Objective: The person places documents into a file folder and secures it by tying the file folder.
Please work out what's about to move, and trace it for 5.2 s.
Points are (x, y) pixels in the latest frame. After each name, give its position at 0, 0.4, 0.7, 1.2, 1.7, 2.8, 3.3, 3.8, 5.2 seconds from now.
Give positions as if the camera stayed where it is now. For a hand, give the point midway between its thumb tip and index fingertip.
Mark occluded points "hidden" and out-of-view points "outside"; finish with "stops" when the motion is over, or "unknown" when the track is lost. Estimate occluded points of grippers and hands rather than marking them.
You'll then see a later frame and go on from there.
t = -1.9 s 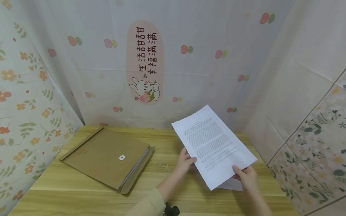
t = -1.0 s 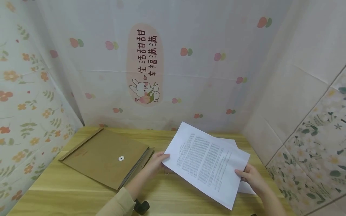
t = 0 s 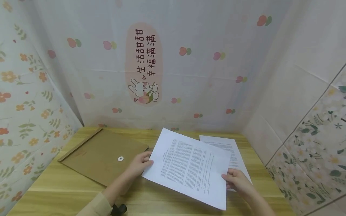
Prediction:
stack of printed white pages: (188, 166) (185, 166) (182, 168) (177, 174) (175, 175) (168, 174) (165, 167) (150, 171) (140, 168)
left hand: (156, 159) (146, 163) (139, 171) (129, 178) (128, 175) (125, 172) (128, 177) (129, 177) (130, 179)
right hand: (222, 175) (217, 177) (213, 179) (208, 183) (207, 186) (200, 178) (196, 172) (177, 176) (149, 169)

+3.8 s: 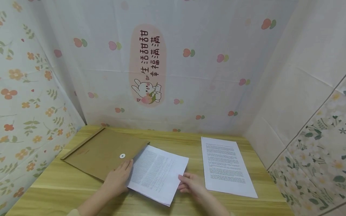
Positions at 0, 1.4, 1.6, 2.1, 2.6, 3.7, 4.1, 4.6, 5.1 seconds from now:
stack of printed white pages: (151, 172) (141, 168) (140, 167) (139, 164) (138, 163) hidden hidden hidden hidden
left hand: (131, 177) (131, 179) (131, 178) (132, 179) (133, 179) (135, 182) (144, 177) (164, 165) (177, 165)
right hand: (179, 177) (150, 169) (147, 168) (143, 165) (140, 166) (147, 168) (162, 166) (201, 161) (230, 162)

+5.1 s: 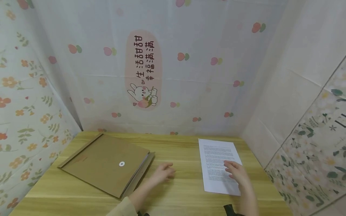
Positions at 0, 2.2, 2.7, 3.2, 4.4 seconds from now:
printed white document: (223, 166) (214, 163) (211, 157) (205, 157) (183, 153)
left hand: (175, 168) (199, 173) (196, 170) (190, 164) (170, 156)

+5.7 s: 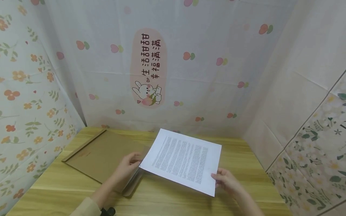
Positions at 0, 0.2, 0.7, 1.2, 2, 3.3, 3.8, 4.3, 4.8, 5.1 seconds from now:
brown string-tie file folder: (110, 160) (110, 160) (110, 161) (110, 159) (111, 158) (114, 157) (115, 157) (116, 158) stops
printed white document: (183, 160) (181, 163) (178, 167) (177, 171) (175, 170) (163, 165) (153, 167) (151, 165) (149, 163) (148, 161)
left hand: (141, 159) (139, 168) (132, 176) (134, 177) (136, 175) (140, 175) (141, 175) (141, 176) (143, 177) (144, 178)
right hand: (211, 175) (209, 177) (207, 179) (207, 182) (206, 182) (193, 173) (172, 178) (160, 175) (150, 172) (147, 169)

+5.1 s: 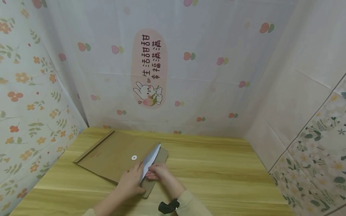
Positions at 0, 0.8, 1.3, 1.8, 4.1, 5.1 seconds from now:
brown string-tie file folder: (119, 159) (120, 159) (119, 160) (120, 160) (123, 161) (136, 157)
left hand: (145, 178) (145, 178) (147, 180) (146, 182) (82, 157) (103, 161)
right hand: (149, 170) (147, 169) (151, 168) (161, 165) (166, 171) (174, 163)

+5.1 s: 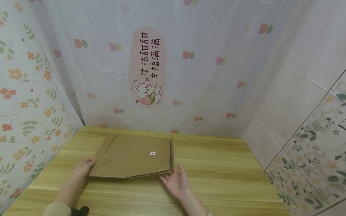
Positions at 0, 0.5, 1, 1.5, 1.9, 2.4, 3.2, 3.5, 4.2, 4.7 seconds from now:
brown string-tie file folder: (134, 156) (153, 152) (158, 156) (168, 155) (174, 154) (174, 152) (173, 156) (172, 156) (172, 159) (173, 162)
left hand: (100, 160) (118, 160) (125, 156) (132, 155) (141, 158) (149, 151) (151, 127) (149, 116) (153, 120) (153, 119)
right hand: (172, 163) (172, 162) (184, 159) (196, 153) (199, 147) (199, 139) (199, 134) (204, 122) (205, 122) (202, 123)

